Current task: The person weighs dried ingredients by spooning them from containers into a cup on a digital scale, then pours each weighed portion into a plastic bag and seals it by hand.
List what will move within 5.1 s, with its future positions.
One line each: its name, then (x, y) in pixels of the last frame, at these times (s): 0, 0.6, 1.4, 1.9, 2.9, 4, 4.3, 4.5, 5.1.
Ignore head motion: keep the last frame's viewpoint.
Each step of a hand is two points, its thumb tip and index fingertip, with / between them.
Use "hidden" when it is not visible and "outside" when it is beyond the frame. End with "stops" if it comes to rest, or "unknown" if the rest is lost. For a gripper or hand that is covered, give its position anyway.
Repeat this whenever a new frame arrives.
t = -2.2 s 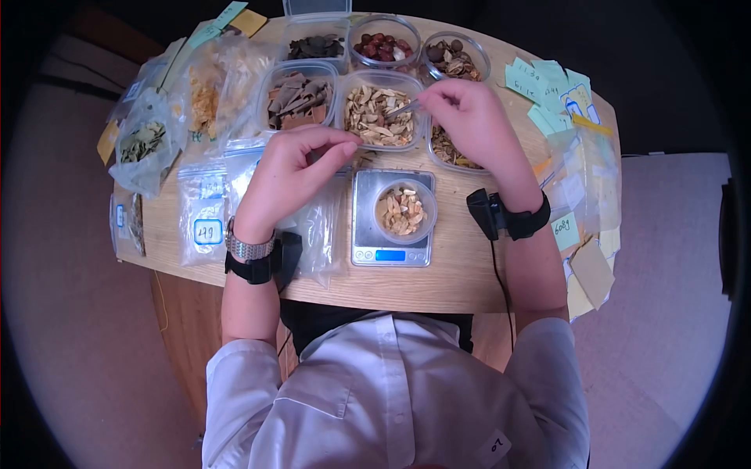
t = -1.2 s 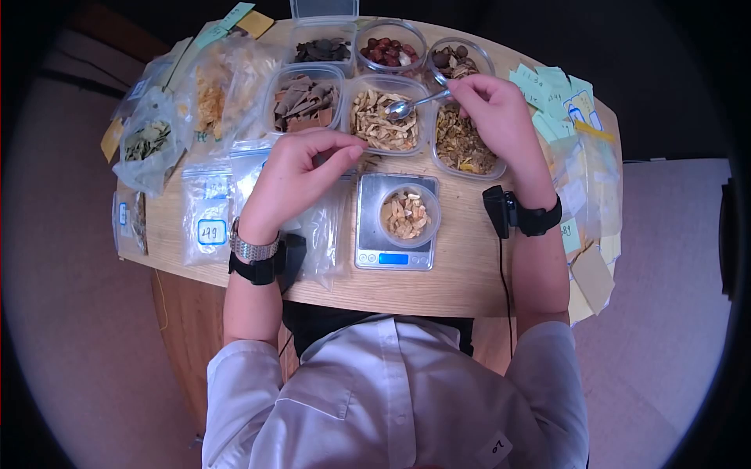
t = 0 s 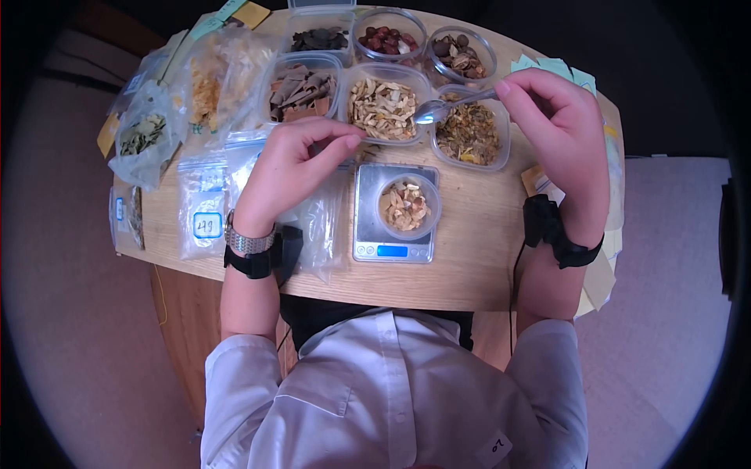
metal spoon: (453, 102) (446, 100) (396, 92) stops
small zip bag labeled 29 g: (207, 210) (207, 210) (207, 210) (207, 210) (219, 196) (335, 327) (376, 310) (358, 317) (365, 338)
left hand: (354, 143)/(356, 137) (353, 142)/(355, 137) (311, 133)/(334, 139) (153, 247)/(165, 223) (177, 228)/(179, 214) (272, 363)/(284, 351) (284, 378)/(284, 367) (351, 408)/(349, 395) (339, 404)/(343, 405)
right hand: (501, 92)/(499, 88) (487, 87)/(486, 85) (502, 187)/(505, 183) (476, 252)/(474, 252) (475, 256)/(473, 254) (372, 340)/(368, 332) (395, 357)/(397, 353) (380, 370)/(384, 366) (382, 370)/(381, 376)

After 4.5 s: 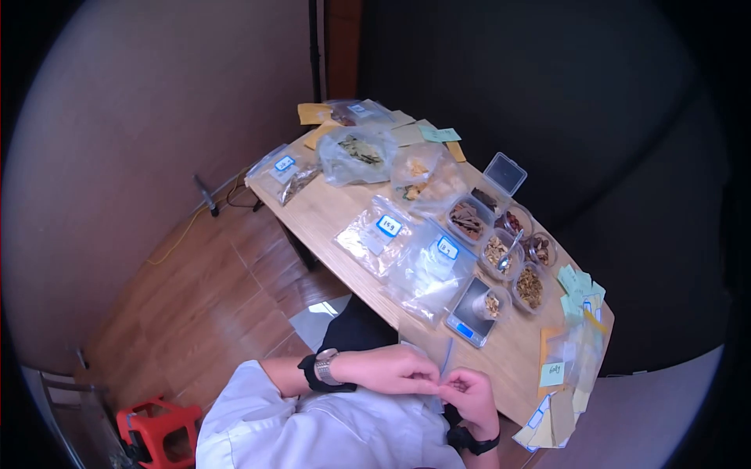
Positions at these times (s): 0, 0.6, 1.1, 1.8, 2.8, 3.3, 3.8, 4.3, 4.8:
small clear plastic cup: (492, 304) (492, 304) (492, 304) (492, 304) (487, 327) (479, 329) (489, 328) (490, 306) (492, 305)
small zip bag labeled 29 g: (429, 355) (430, 369) (415, 364) (426, 354) (431, 347) (432, 349) (435, 353) (415, 364) (423, 354)
left hand: (431, 390)/(426, 386) (431, 380)/(420, 391) (429, 351)/(454, 321) (450, 326)/(453, 320) (464, 304)/(462, 297) (462, 306)/(461, 301) (454, 313)/(455, 306) (431, 331)/(435, 323) (433, 342)/(434, 324)
right hand: (439, 388)/(441, 387) (455, 378)/(448, 384) (443, 370)/(440, 378) (489, 346)/(506, 328) (495, 345)/(500, 310) (487, 341)/(473, 320) (490, 342)/(506, 307) (485, 324)/(513, 302) (448, 384)/(463, 362)

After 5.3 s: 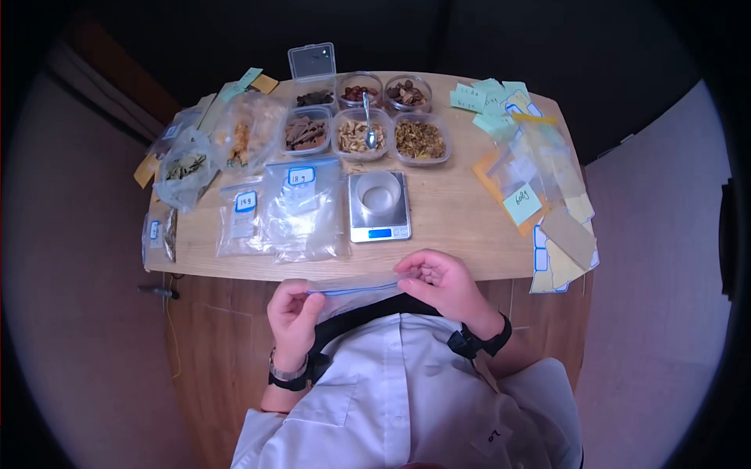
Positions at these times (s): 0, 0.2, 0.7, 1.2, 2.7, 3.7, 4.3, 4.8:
small zip bag labeled 29 g: (358, 294) (358, 292) (360, 291) (360, 296) (368, 297) (373, 296) (373, 298) (366, 310)
left hand: (317, 296)/(312, 291) (313, 291)/(308, 285) (315, 292)/(311, 289) (322, 293)/(318, 290) (348, 298)/(345, 296) (356, 294)/(355, 292) (362, 298)/(360, 298) (358, 310)/(352, 310)
right hand: (402, 284)/(396, 265) (406, 283)/(403, 275) (406, 281)/(408, 277) (400, 290)/(403, 285) (391, 299)/(392, 293) (381, 298)/(383, 290) (375, 298)/(377, 293) (365, 309)/(363, 306)

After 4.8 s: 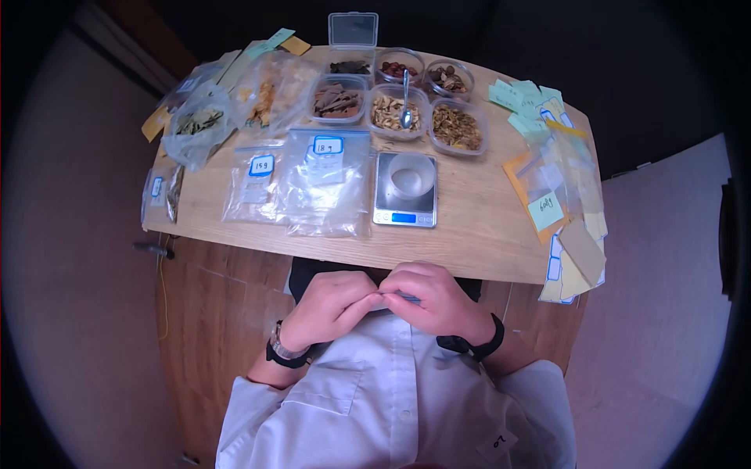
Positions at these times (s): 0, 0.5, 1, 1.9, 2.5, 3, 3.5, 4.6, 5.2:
small zip bag labeled 29 g: (388, 299) (374, 302) (375, 313) (401, 309) (371, 307) (277, 302) (160, 202) (167, 197) (166, 198)
left hand: (380, 299)/(373, 298) (348, 312)/(343, 307) (346, 324)/(340, 318) (379, 325)/(362, 316) (297, 341)/(293, 300) (262, 323)/(266, 304) (139, 210)/(145, 194) (159, 212)/(153, 201) (216, 201)/(217, 188)
right hand: (387, 298)/(386, 295) (404, 300)/(405, 295) (426, 305)/(424, 300) (407, 313)/(411, 310) (392, 321)/(392, 317) (469, 223)/(466, 228) (477, 219)/(475, 222) (470, 221)/(471, 226) (448, 223)/(447, 217)

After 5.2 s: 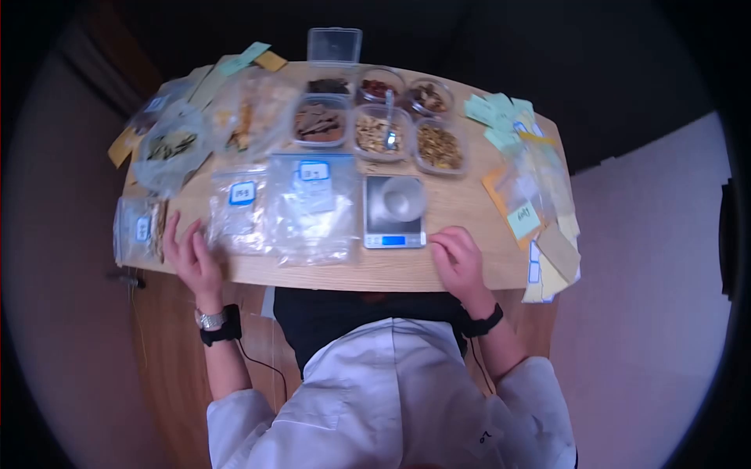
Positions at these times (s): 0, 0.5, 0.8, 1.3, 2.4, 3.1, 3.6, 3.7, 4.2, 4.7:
metal spoon: (390, 122) (390, 122) (390, 122) (390, 122) (400, 128) (331, 108) (327, 115) (327, 116) (324, 113) (336, 101)
left hand: (199, 235)/(198, 220) (196, 231)/(196, 217) (194, 232)/(195, 216) (278, 131)/(281, 124) (288, 128)/(286, 110) (287, 128)/(288, 108) (289, 128)/(288, 110) (289, 128)/(288, 108) (285, 123)/(288, 108) (283, 121)/(288, 109)
right hand: (439, 243)/(438, 238) (427, 247)/(428, 242) (431, 247)/(430, 241) (438, 148)/(435, 139) (403, 113)/(408, 113) (335, 90)/(342, 102) (332, 96)/(338, 111) (332, 97)/(338, 112) (331, 94)/(332, 107) (349, 81)/(348, 97)

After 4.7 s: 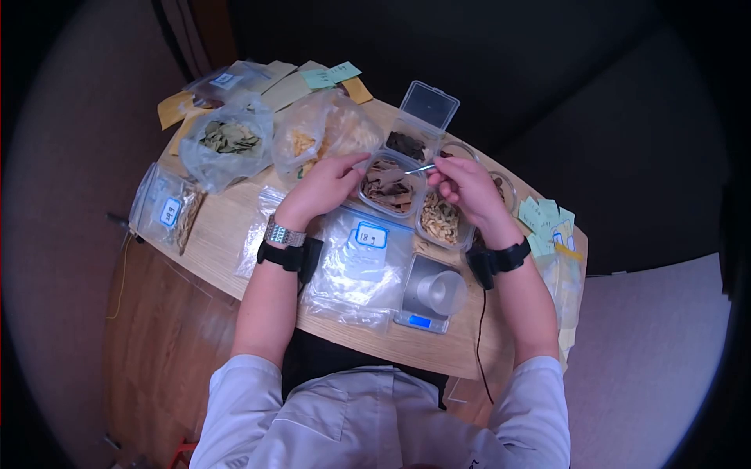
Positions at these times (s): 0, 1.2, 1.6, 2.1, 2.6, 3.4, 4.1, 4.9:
right hand: (439, 160)/(432, 175) (444, 167)/(443, 171) (424, 160)/(423, 175) (434, 164)/(429, 177) (443, 159)/(443, 174) (427, 164)/(423, 178) (432, 163)/(425, 177) (419, 162)/(416, 177)

